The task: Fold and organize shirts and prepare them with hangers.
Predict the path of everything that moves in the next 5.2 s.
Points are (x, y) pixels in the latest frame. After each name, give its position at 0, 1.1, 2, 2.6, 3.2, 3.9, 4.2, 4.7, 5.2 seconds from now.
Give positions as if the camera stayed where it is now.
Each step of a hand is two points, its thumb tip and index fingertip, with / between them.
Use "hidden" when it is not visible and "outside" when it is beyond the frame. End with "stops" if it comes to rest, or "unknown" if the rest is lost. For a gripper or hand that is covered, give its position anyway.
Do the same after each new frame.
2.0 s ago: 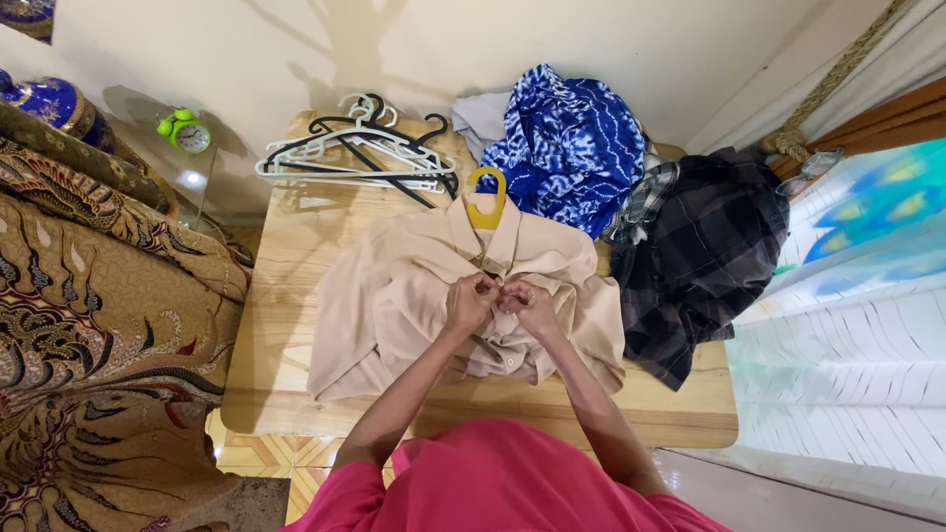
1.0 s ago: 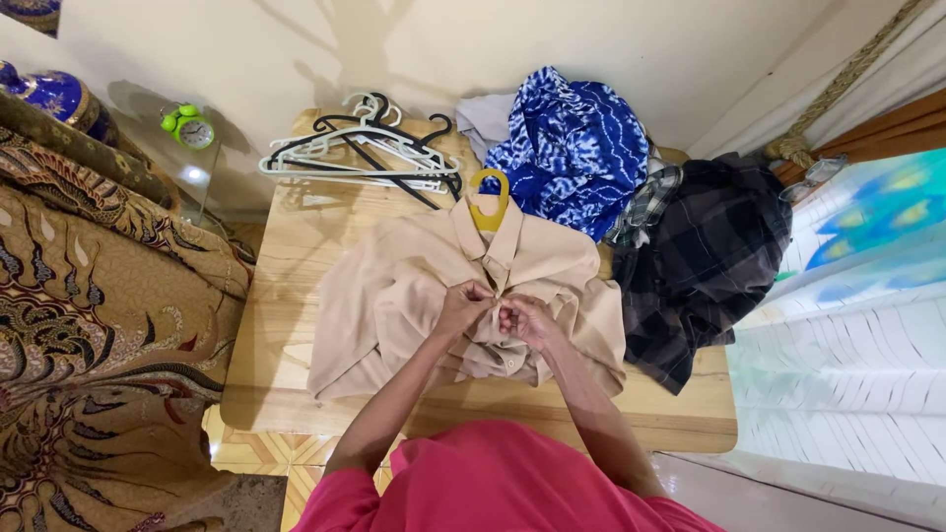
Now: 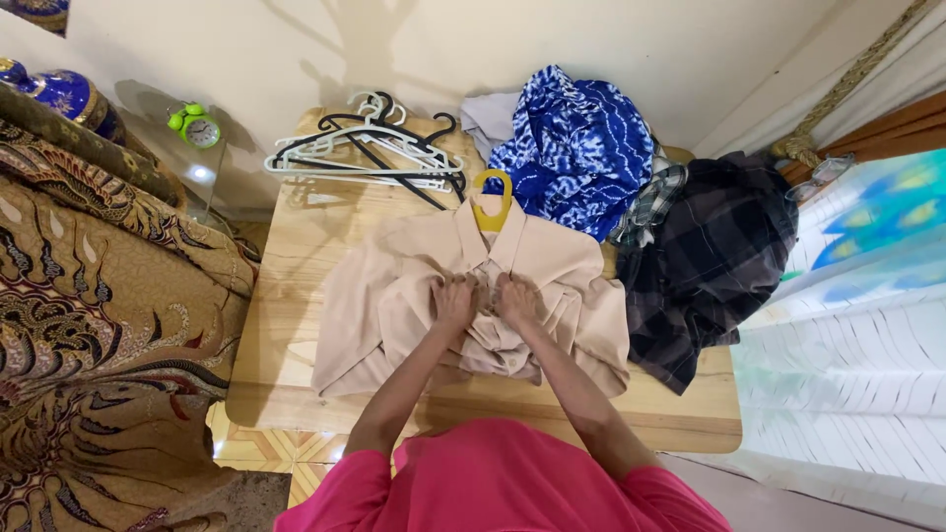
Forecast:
left hand: (474, 289)/(471, 282) (488, 275)/(490, 276) (488, 276)/(492, 277) (494, 284)/(493, 282) (493, 284)/(491, 286) (472, 279)/(473, 272) (471, 282)/(473, 277) (480, 270)/(479, 252) (495, 252)/(489, 253)
right hand: (496, 294)/(502, 284) (498, 283)/(503, 285) (507, 282)/(498, 280) (497, 291)/(499, 286) (503, 285)/(500, 284) (492, 256)/(486, 237) (500, 261)/(506, 263) (516, 282)/(521, 281) (518, 286)/(523, 280)

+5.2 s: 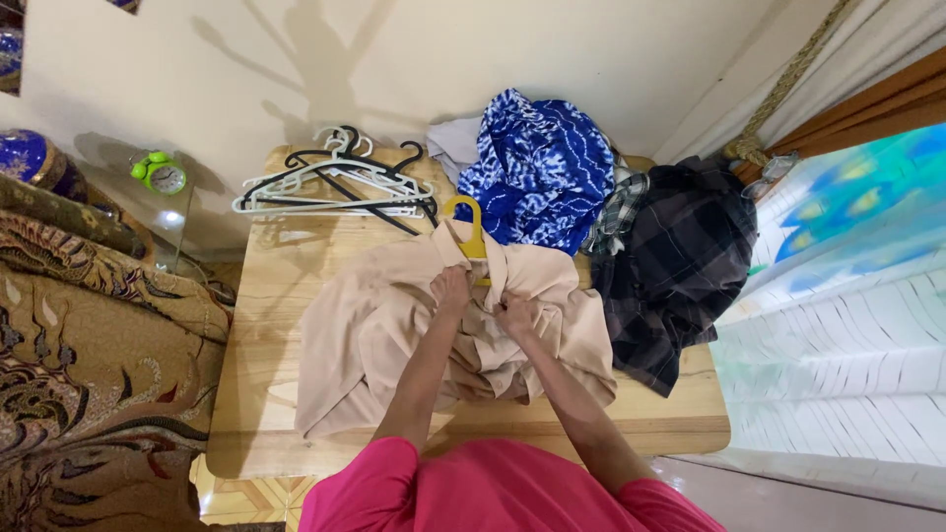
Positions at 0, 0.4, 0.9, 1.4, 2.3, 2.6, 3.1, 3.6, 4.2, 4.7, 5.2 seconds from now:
yellow plastic hanger: (470, 238) (470, 241) (470, 240) (467, 240) (464, 243) (462, 242) (463, 243) (463, 247) (471, 250) (456, 274) (434, 269)
left hand: (469, 274)/(463, 276) (472, 271)/(466, 268) (467, 285)/(462, 278) (451, 283)/(447, 283) (459, 292)/(458, 293) (455, 291)/(455, 293) (447, 296)/(446, 289) (383, 286)/(363, 265) (337, 296)/(334, 297) (404, 301)/(391, 294) (385, 293)/(361, 289)
right hand: (494, 306)/(499, 300) (494, 308)/(496, 299) (496, 306)/(497, 299) (482, 285)/(486, 290) (472, 296)/(476, 296) (479, 289)/(482, 293) (491, 279)/(495, 277) (522, 285)/(529, 261) (545, 283)/(549, 273) (547, 288)/(550, 277) (589, 302)/(597, 305)

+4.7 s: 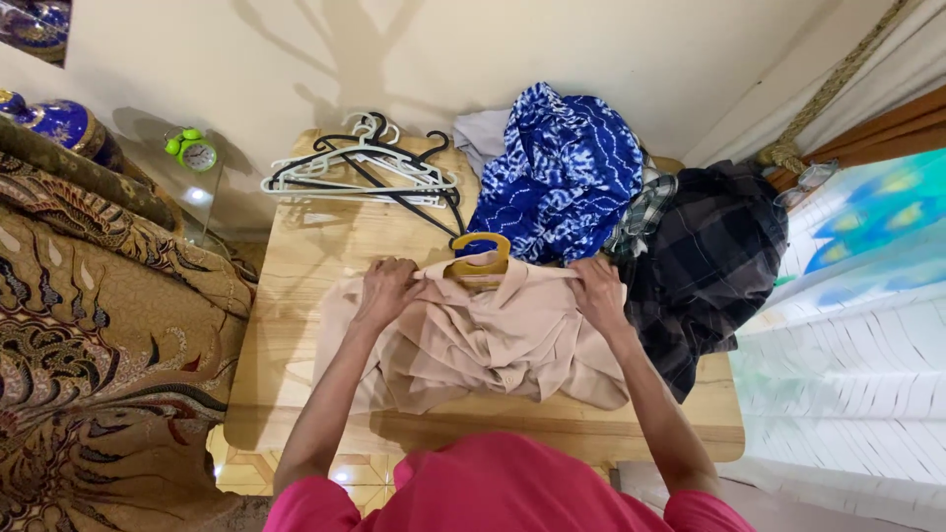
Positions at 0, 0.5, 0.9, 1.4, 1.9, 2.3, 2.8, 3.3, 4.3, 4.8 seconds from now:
beige button-up shirt: (479, 328) (483, 324) (485, 318) (481, 308) (479, 306) (478, 309) (479, 320) stops
yellow plastic hanger: (479, 260) (459, 255) (474, 237) (482, 213) stops
left hand: (426, 285)/(413, 278) (408, 275)/(385, 270) (421, 257)/(413, 248) (427, 227)/(422, 215) (419, 333)/(381, 313) (375, 327)/(369, 333) (384, 318)/(372, 333) (371, 304)/(365, 300) (343, 260)/(339, 258) (392, 312)/(385, 309)
right hand: (568, 280)/(572, 269) (610, 296)/(619, 300) (624, 285)/(635, 289) (568, 306)/(575, 306) (555, 337)/(575, 340) (604, 342)/(607, 339) (581, 302)/(593, 308) (592, 288)/(593, 288) (616, 268)/(624, 267) (564, 318)/(576, 322)

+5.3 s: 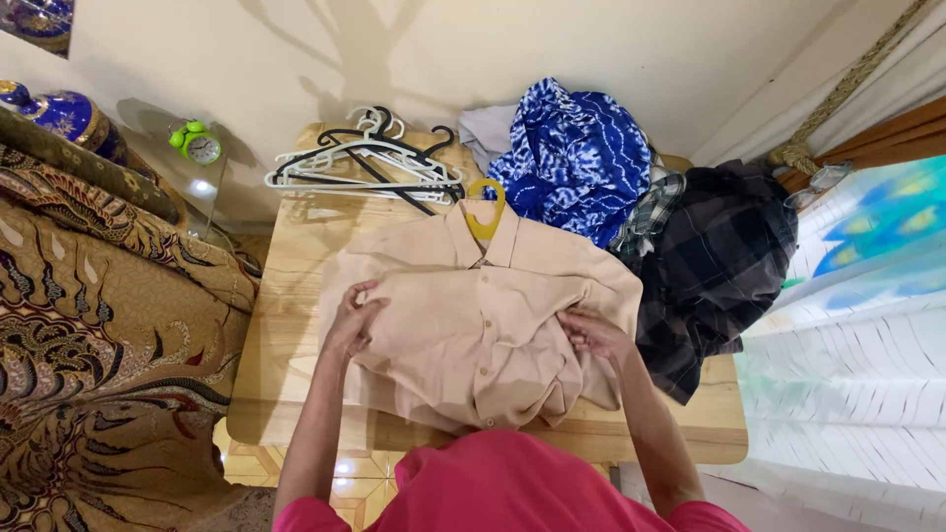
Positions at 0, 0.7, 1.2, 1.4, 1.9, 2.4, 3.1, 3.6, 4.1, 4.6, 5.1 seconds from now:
beige button-up shirt: (482, 322) (478, 320) (486, 317) (483, 318) (485, 318) (487, 318) (488, 314) (482, 296) (485, 298) (481, 296) (481, 279)
left hand: (384, 303)/(376, 283) (377, 296)/(369, 287) (352, 295)/(347, 293) (359, 288)/(354, 289) (349, 287)/(350, 287) (361, 274)/(360, 262) (353, 271)/(365, 254) (385, 267)/(377, 264) (368, 291)/(365, 287) (372, 311)/(371, 314) (387, 280)/(369, 264)
right hand: (564, 309)/(560, 316) (548, 311)/(554, 302) (623, 329)/(627, 327) (591, 302)/(594, 302) (594, 283)/(596, 285) (626, 266)/(624, 277) (630, 276)/(624, 282) (590, 265)/(594, 260) (588, 293)/(589, 287) (615, 292)/(605, 284) (603, 261)/(607, 253)

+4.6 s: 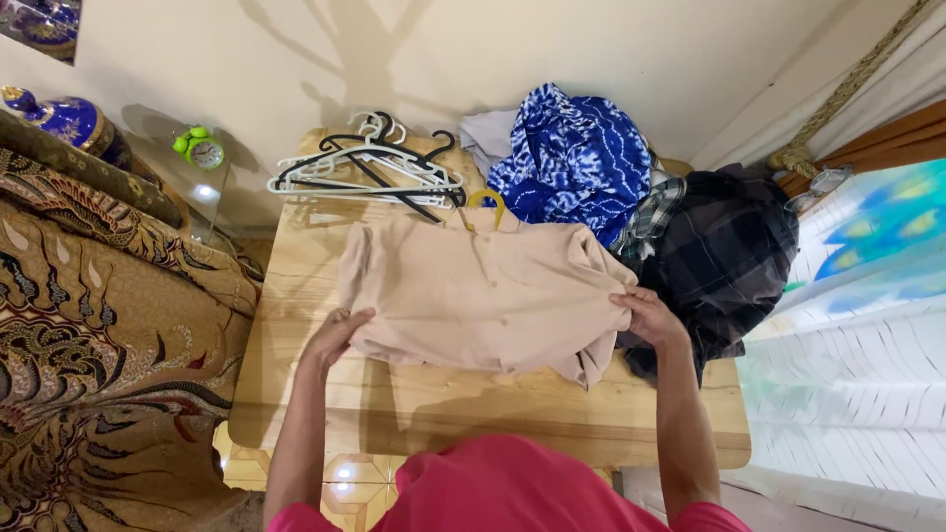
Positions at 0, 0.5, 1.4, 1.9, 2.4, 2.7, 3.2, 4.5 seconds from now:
beige button-up shirt: (482, 297) (482, 279) (485, 286) (484, 288) (481, 285) (478, 280) (481, 281) (484, 241)
left hand: (372, 311)/(372, 313) (388, 280)/(370, 263) (341, 294)/(337, 301) (422, 360)/(415, 319) (409, 323)/(405, 317) (376, 290)/(382, 279) (392, 299)/(389, 295) (334, 160)/(344, 153)
right hand: (617, 295)/(607, 287) (605, 263)/(610, 256) (623, 266)/(617, 270) (584, 332)/(576, 294) (598, 282)/(596, 274) (606, 254)/(605, 253) (589, 273)/(594, 267) (667, 170)/(669, 161)

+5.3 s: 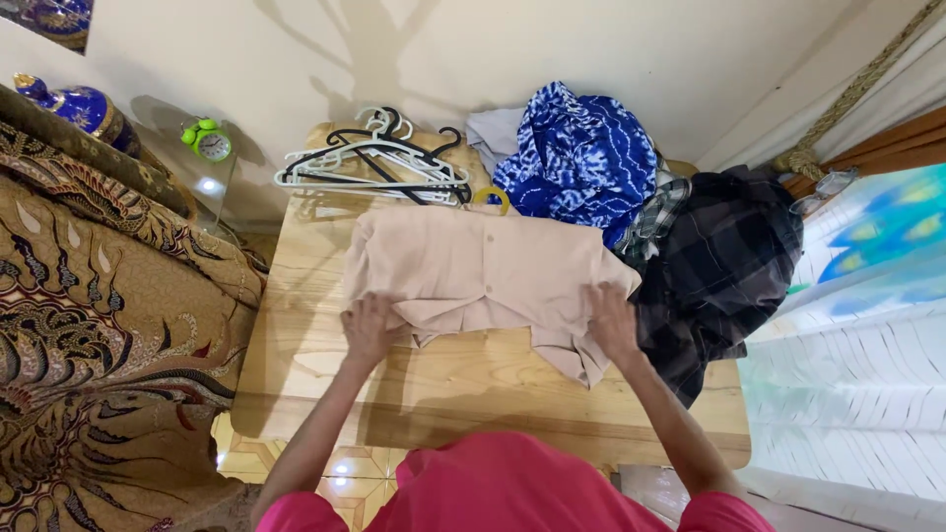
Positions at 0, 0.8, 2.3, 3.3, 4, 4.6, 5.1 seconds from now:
left hand: (403, 328)/(386, 299) (444, 314)/(442, 283) (438, 364)/(432, 318) (437, 361)/(430, 316) (438, 360)/(430, 316) (383, 320)/(369, 295) (377, 310)/(369, 306)
right hand: (596, 317)/(588, 288) (558, 349)/(543, 319) (553, 291)/(557, 278) (538, 304)/(547, 293) (527, 295)/(524, 286) (575, 297)/(584, 295) (573, 302)/(579, 305)

